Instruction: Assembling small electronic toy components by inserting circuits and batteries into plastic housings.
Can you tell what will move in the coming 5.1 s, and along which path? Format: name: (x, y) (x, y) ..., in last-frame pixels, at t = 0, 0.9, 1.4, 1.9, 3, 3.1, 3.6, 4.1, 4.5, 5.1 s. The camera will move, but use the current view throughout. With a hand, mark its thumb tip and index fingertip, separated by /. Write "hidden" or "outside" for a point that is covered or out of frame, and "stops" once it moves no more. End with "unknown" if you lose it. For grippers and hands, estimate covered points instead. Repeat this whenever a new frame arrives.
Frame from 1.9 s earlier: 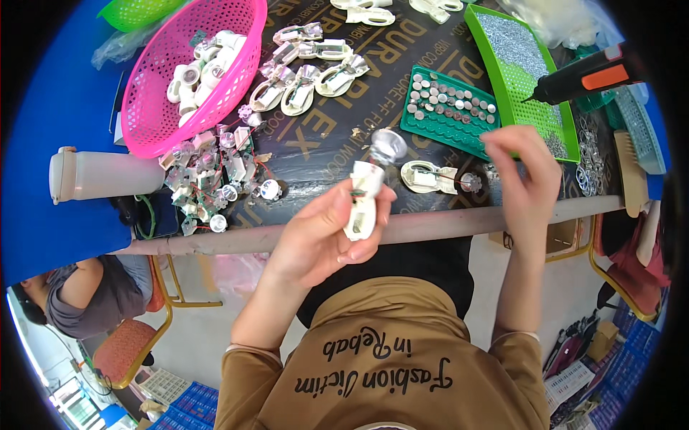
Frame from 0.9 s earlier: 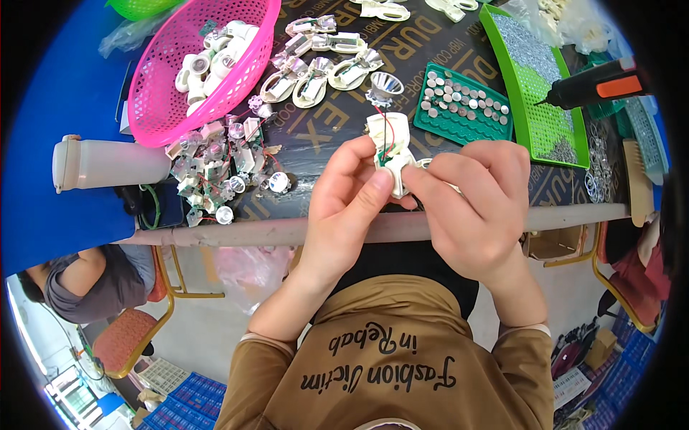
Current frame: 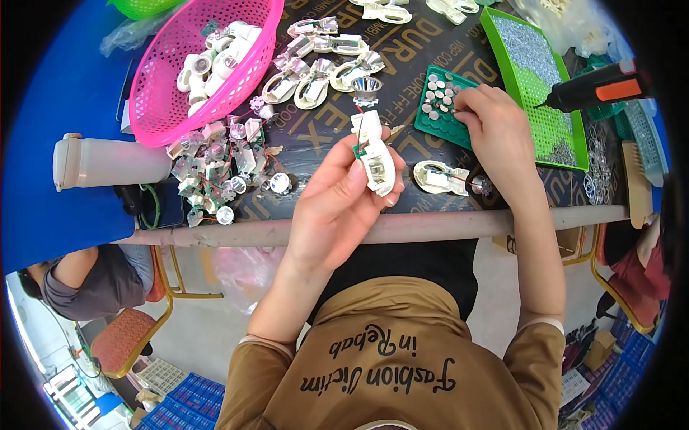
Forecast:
white flashlight housing with circuit and reflector: (374, 152) (389, 150) (399, 161) (385, 160) (375, 162) (378, 159) (370, 162) (377, 183) (375, 181) (373, 179)
left hand: (355, 161)/(384, 128) (386, 166)/(387, 135) (399, 185)/(398, 152) (390, 191)/(380, 149) (381, 191)/(364, 148) (384, 195)/(366, 152) (384, 188)/(378, 147) (390, 192)/(383, 171) (372, 180)/(380, 180) (380, 189)/(370, 165)
right hand: (467, 112)/(468, 110) (435, 188)/(429, 159) (437, 183)/(436, 168) (435, 191)/(426, 179) (396, 177)/(374, 160) (395, 180)/(377, 158) (401, 174)/(398, 150) (403, 122)/(404, 132) (421, 157)/(420, 147) (425, 182)/(425, 171)

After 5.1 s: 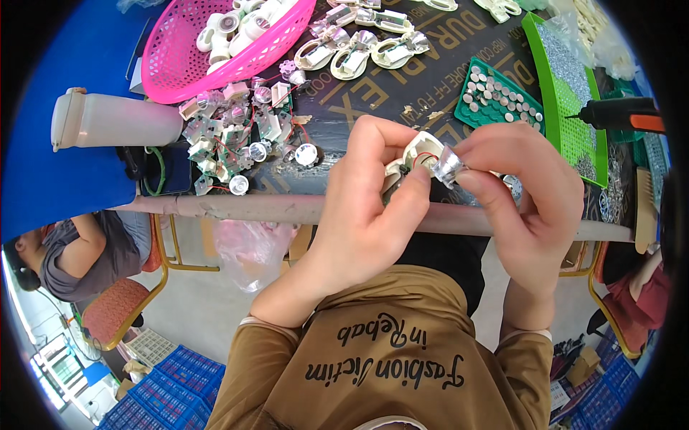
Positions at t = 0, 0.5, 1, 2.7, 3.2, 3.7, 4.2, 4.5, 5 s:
white flashlight housing with circuit and reflector: (418, 161) (418, 171) (414, 175) (441, 178) (437, 178) (439, 177) (438, 177) (430, 176) (401, 153)
left hand: (423, 173)/(413, 146) (428, 191)/(415, 148) (426, 197)/(412, 147) (417, 192)/(421, 167) (419, 193)/(418, 170) (418, 192)/(421, 166) (418, 192)/(420, 170) (419, 190)/(415, 155) (384, 157)/(391, 131)
right hand: (472, 172)/(477, 162) (470, 174)/(475, 163) (468, 168)/(467, 159) (477, 185)/(504, 145) (473, 185)/(503, 143) (475, 184)/(505, 142) (474, 182)/(504, 141) (469, 181)/(504, 141) (474, 171)/(503, 125)

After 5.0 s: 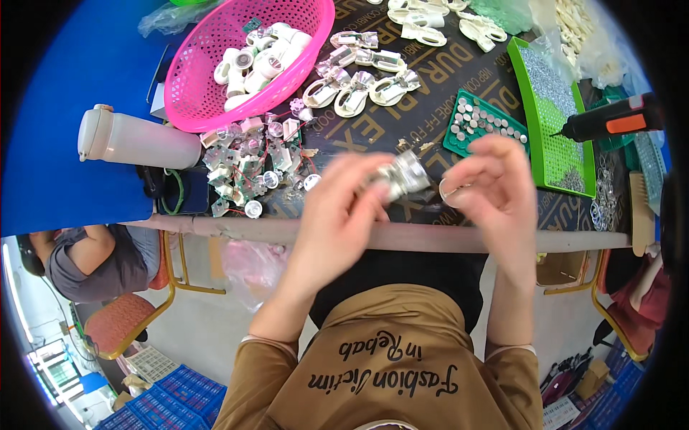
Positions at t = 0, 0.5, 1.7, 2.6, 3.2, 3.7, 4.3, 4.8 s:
white flashlight housing with circuit and reflector: (395, 180) (361, 126) (355, 132) stops
white flashlight housing with circuit and reflector: (450, 190) (467, 194) (336, 206) (401, 163) (402, 167) (402, 165) (403, 164) (411, 167)
left hand: (380, 184)/(386, 161) (356, 134)/(348, 124) (311, 218)/(360, 166) (386, 162)/(414, 144) (387, 165)/(416, 148) (387, 166)/(415, 147) (389, 165)/(416, 146) (402, 173)/(415, 145)
right hand: (458, 192)/(483, 149) (488, 215)/(496, 182) (436, 173)/(436, 166) (474, 135)/(462, 117) (476, 125)/(470, 112) (528, 89)/(512, 87) (480, 129)/(480, 127) (441, 196)/(430, 178)

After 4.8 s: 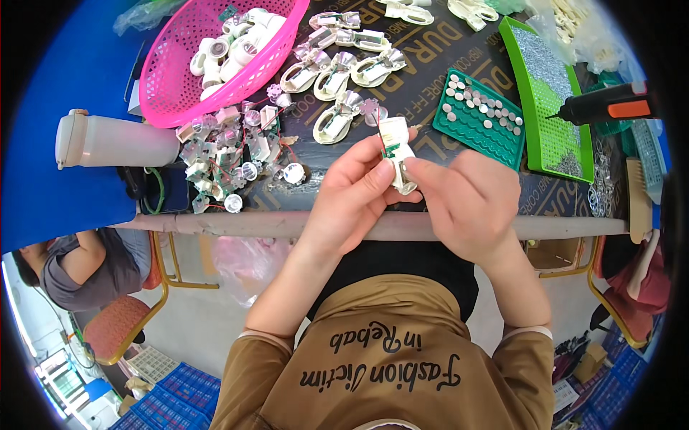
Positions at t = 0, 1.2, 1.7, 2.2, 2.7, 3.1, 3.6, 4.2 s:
white flashlight housing with circuit and reflector: (398, 154) (391, 144) (395, 147) (386, 138) (391, 140) (395, 143) (395, 146) (401, 149)
small silver button battery: hidden (464, 139) (409, 157) hidden hidden hidden hidden hidden
small silver button battery: hidden hidden hidden hidden hidden (432, 160) (407, 155) hidden
left hand: (388, 161)/(402, 129) (376, 147)/(395, 123) (382, 151)/(395, 125) (373, 142)/(389, 124) (375, 143)/(393, 123) (384, 150)/(397, 127) (392, 158)/(396, 129) (399, 172)/(401, 128)
right hand: (431, 184)/(419, 165) (475, 136)/(453, 133) (431, 162)/(423, 150) (411, 185)/(402, 145) (471, 145)/(453, 126) (438, 163)/(435, 155) (429, 160)/(426, 153) (414, 170)/(423, 156)

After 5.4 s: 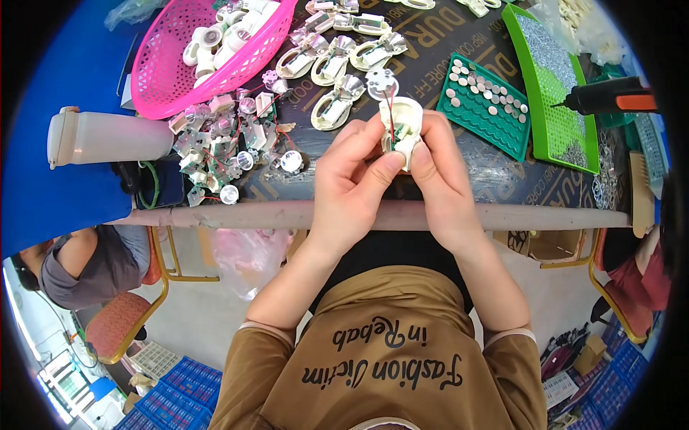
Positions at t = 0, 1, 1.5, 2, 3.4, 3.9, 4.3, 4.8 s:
white flashlight housing with circuit and reflector: (401, 131) (413, 133) (411, 134) (407, 133) (404, 167) (396, 162) (401, 163) (400, 171)
left hand: (399, 157)/(392, 109) (397, 158)/(390, 131) (395, 156)/(387, 130) (393, 158)/(383, 132) (403, 167)/(416, 168) (402, 167)/(392, 144) (407, 184)/(394, 143) (412, 194)/(402, 141)
right hand: (410, 145)/(399, 133) (406, 152)/(404, 140) (408, 153)/(401, 129) (406, 150)/(396, 133) (450, 131)/(447, 126) (446, 166)/(452, 154) stops

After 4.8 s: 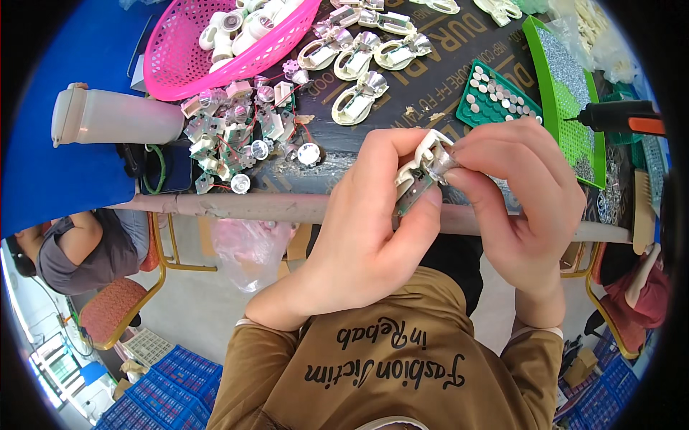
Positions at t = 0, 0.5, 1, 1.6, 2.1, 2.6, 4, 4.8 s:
white flashlight housing with circuit and reflector: (421, 172) (422, 173) (417, 194) (411, 180) (399, 170) (412, 199) (388, 119) (388, 119)
left hand: (432, 195)/(427, 142) (428, 197)/(425, 148) (439, 211)/(427, 158) (428, 197)/(423, 141) (422, 185)/(415, 141) (430, 211)/(425, 156) (264, 136)/(265, 119) (265, 133)/(256, 122)
right hand: (467, 170)/(475, 158) (471, 165)/(474, 155) (453, 205)/(467, 179) (450, 179)/(457, 164) (448, 173)/(450, 160) (452, 200)/(469, 146) (447, 118)/(437, 100) (453, 134)/(443, 119)

